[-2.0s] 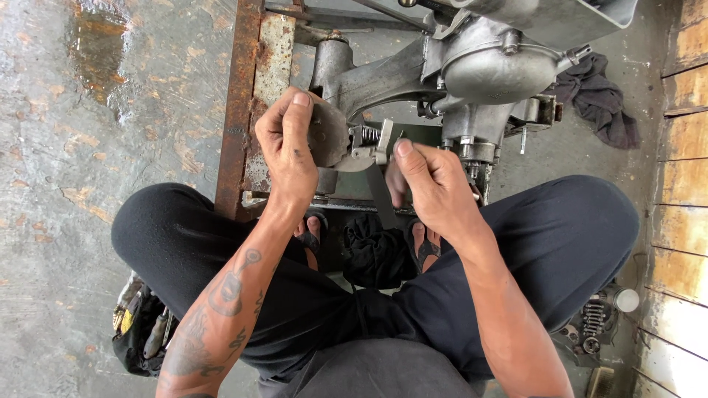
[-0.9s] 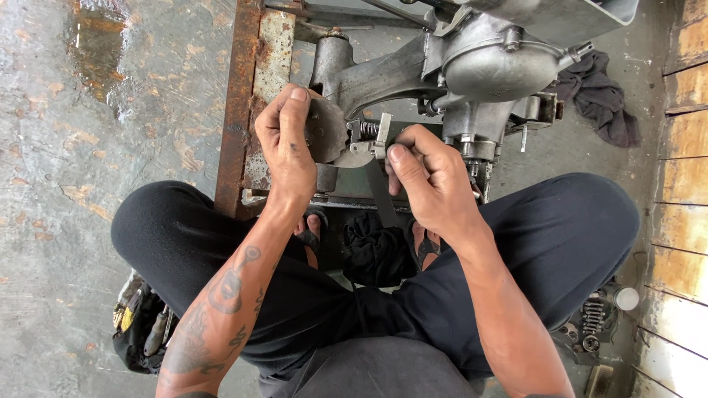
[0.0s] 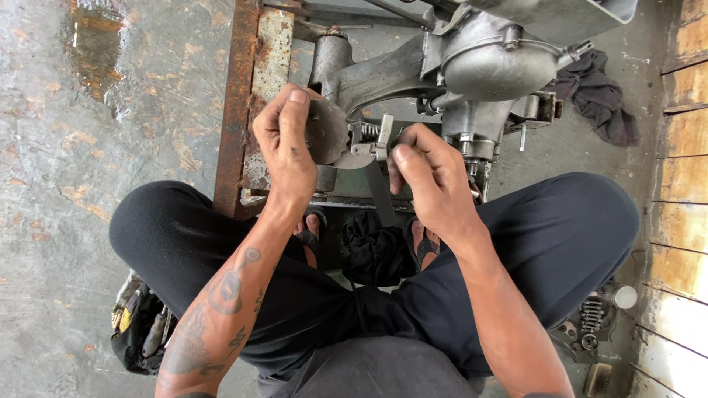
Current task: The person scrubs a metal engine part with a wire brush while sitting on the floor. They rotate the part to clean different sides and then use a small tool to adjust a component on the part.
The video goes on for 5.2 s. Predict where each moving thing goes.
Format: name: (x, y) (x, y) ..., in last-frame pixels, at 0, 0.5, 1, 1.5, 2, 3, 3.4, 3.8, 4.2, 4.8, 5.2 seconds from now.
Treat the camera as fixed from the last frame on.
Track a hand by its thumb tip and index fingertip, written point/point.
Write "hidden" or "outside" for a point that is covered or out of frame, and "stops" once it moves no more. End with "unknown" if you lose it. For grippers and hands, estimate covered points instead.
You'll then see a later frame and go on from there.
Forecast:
metal engine part with round plate and spring: (344, 137) (347, 139) (344, 137) (341, 138) (344, 137) (320, 120) (323, 130) (348, 146) (356, 161) (363, 167) (367, 183)
small threaded metal adjuster bolt: hidden hidden hidden hidden hidden hidden hidden hidden (417, 213) (411, 180) (407, 152)
left hand: (295, 93)/(330, 115) (301, 97)/(329, 125) (294, 94)/(328, 120) (294, 96)/(328, 120) (296, 96)/(327, 125) (269, 88)/(264, 121) (269, 98)/(283, 120) (299, 122)/(313, 90) (315, 128)/(340, 133) (317, 146)/(330, 151) (315, 163)/(339, 175)
right hand: (399, 140)/(392, 173) (403, 139)/(398, 179) (400, 136)/(398, 176) (396, 140)/(391, 178) (394, 142)/(388, 175) (386, 148)/(392, 135) (379, 181)/(380, 176) (414, 214)/(412, 192) (418, 213)/(413, 199) (433, 164)/(432, 161) (422, 144)/(424, 138)

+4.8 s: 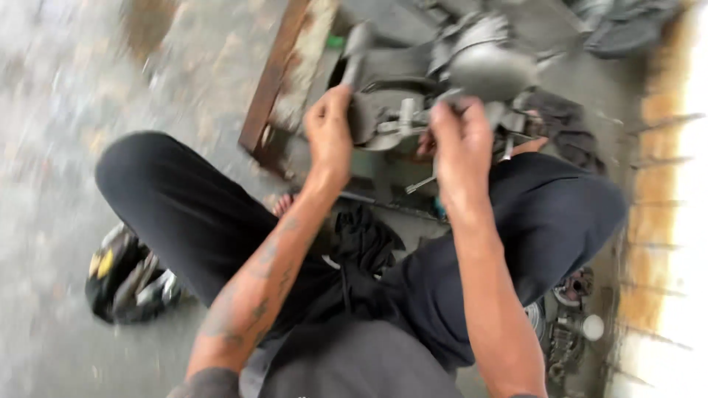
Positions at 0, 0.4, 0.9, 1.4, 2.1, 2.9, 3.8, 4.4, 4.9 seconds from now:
metal engine part with round plate and spring: (378, 121) (382, 124) (380, 96) (376, 84) (362, 95) (372, 100) (374, 88) stops
small threaded metal adjuster bolt: (419, 125) (420, 93) (426, 75) (432, 58) (418, 72) (425, 68) stops
left hand: (345, 92)/(353, 103) (343, 97)/(359, 115) (361, 59)/(372, 81) (357, 49)/(361, 67) (340, 62)/(351, 78) (347, 61)/(357, 80) (352, 50)/(357, 71) (351, 49)/(361, 74) (354, 50)/(363, 74)
right hand: (439, 107)/(438, 107) (433, 85)/(434, 84) (438, 67)/(438, 61) (443, 61)/(443, 55) (422, 77)/(425, 66) (430, 70)/(429, 64) stops

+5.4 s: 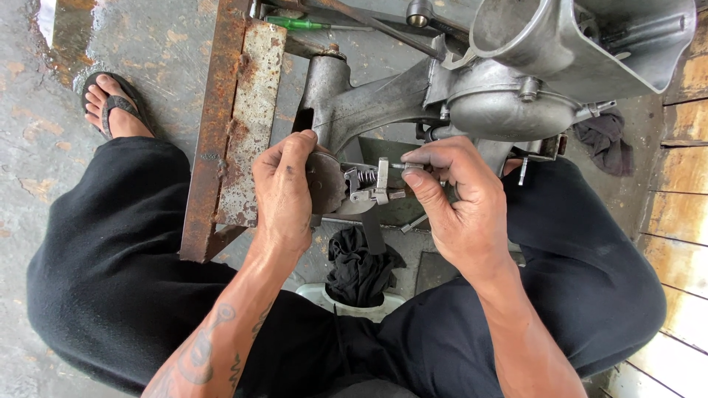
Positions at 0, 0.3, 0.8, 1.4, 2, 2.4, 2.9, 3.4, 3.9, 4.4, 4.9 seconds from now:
left hand: (306, 137)/(304, 169) (311, 133)/(311, 171) (311, 135)/(309, 173) (314, 138)/(315, 174) (316, 140)/(307, 173) (312, 135)/(317, 169) (311, 133)/(317, 170) (314, 137)/(302, 176) (316, 136)/(301, 174) (313, 133)/(314, 169) (317, 136)/(324, 155)
right hand: (409, 171)/(409, 162) (412, 169)/(411, 160) (413, 167)/(412, 165) (413, 168)/(413, 166) (414, 165)/(422, 180) (408, 169)/(414, 158) (409, 169)/(414, 161) (416, 163)/(421, 178) (416, 163)/(419, 179) (417, 168)/(418, 153) (420, 168)/(423, 158)

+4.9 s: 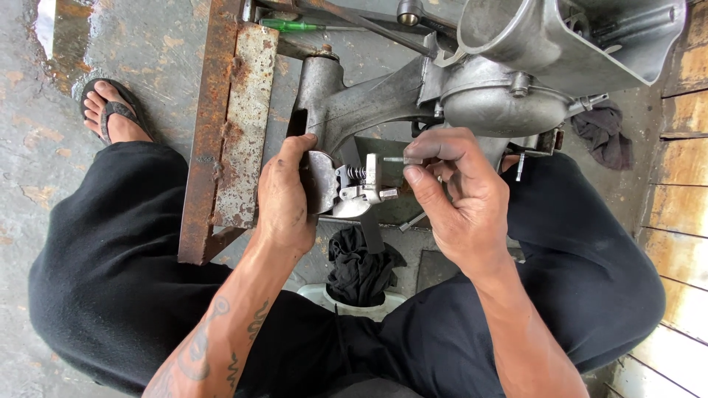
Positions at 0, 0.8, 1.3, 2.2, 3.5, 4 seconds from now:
left hand: (310, 137)/(317, 155) (305, 136)/(317, 165) (303, 137)/(312, 172) (301, 137)/(320, 171) (306, 135)/(300, 172) (308, 135)/(303, 168)
right hand: (412, 166)/(414, 157) (404, 169)/(406, 159) (401, 169)/(407, 161) (405, 167)/(402, 165) (400, 176)/(402, 165) (399, 174)/(403, 162)

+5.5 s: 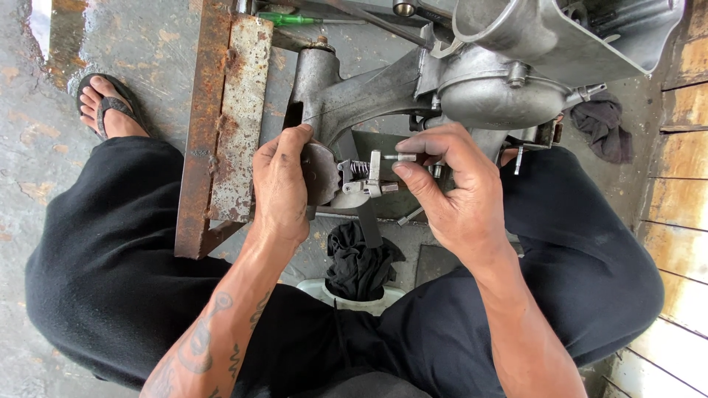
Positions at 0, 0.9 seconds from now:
right hand: (398, 162)/(404, 151) (403, 156)/(410, 173)

